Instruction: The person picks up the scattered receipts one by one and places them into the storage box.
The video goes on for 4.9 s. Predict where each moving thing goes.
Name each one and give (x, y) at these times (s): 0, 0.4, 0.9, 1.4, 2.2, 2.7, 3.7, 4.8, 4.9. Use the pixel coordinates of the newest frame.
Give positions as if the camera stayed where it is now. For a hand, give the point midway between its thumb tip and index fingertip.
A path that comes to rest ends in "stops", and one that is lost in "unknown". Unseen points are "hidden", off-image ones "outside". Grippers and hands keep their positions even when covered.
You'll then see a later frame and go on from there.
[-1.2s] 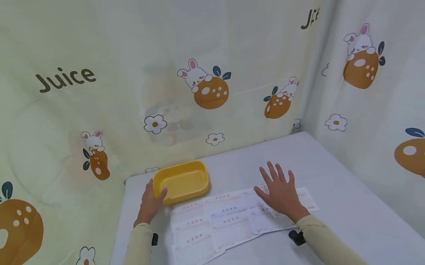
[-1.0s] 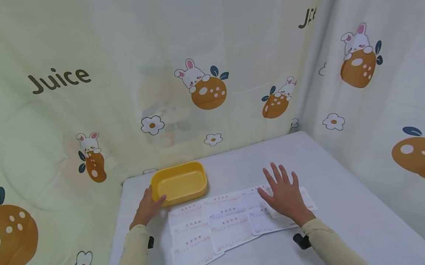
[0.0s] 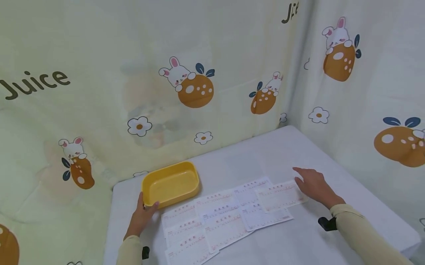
red-printed paper receipt: (281, 195) (281, 195) (281, 193) (280, 196) (281, 192) (278, 186) (208, 174) (164, 181) (165, 180)
right hand: (298, 173) (301, 175) (298, 180) (298, 183) (302, 181) (299, 175) (229, 161) (183, 164) (184, 164)

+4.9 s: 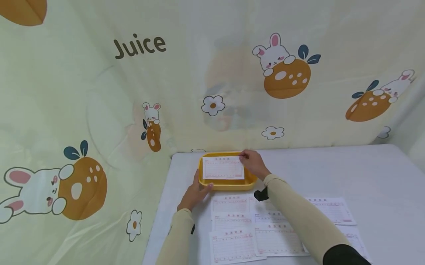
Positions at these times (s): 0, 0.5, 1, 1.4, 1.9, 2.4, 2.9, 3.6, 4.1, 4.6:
red-printed paper receipt: (223, 168) (226, 180) stops
blue-printed paper receipt: (330, 211) (330, 211) (330, 211) (330, 211) (330, 211) (330, 211) (330, 211) (338, 215) (335, 209) (335, 207)
right hand: (245, 157) (245, 156) (248, 153) (270, 152) (325, 156) (363, 179) (354, 196) (354, 202) (355, 200) (355, 197)

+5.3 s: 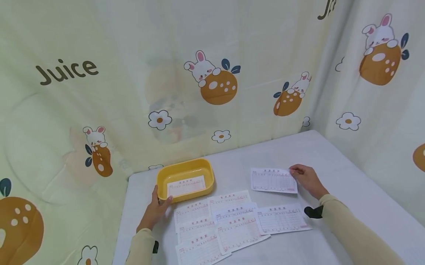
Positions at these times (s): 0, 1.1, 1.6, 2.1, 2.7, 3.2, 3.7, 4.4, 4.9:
blue-printed paper receipt: (274, 180) (241, 175) (209, 174) (184, 175) (180, 175) (187, 187) stops
right hand: (294, 169) (262, 162) (230, 161) (204, 160) (199, 160) (198, 164) (203, 163) (240, 167) (271, 177)

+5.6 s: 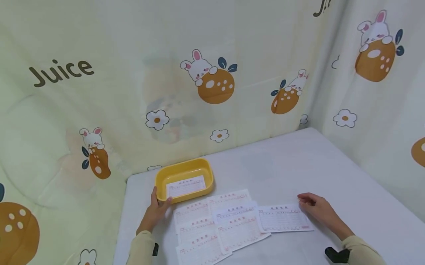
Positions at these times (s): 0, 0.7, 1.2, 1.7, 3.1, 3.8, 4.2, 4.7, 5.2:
blue-printed paper receipt: (285, 219) (286, 219) (288, 218) (289, 217) (245, 202) (212, 197) (193, 189) (179, 180) (177, 170)
right hand: (303, 198) (304, 203) (306, 201) (306, 200) (264, 185) (233, 178) (215, 171) (201, 163) (199, 156)

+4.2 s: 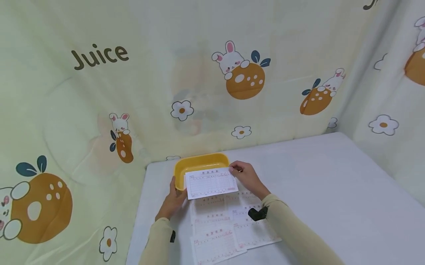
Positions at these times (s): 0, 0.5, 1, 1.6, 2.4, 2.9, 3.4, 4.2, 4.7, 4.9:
blue-printed paper receipt: (211, 183) (198, 173) (196, 164) (199, 165) (204, 180) stops
right hand: (235, 168) (221, 159) (219, 151) (221, 153) (220, 157) (228, 156) (253, 165) (282, 190) (280, 194) (277, 192)

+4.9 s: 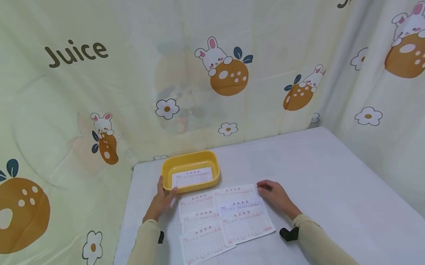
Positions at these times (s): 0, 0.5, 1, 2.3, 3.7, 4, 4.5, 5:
red-printed paper receipt: (235, 194) (234, 194) (235, 195) (244, 186) (229, 166) (220, 164) (206, 159) (192, 157)
right hand: (263, 185) (256, 185) (259, 186) (266, 179) (256, 157) (248, 154) (236, 146) (222, 142)

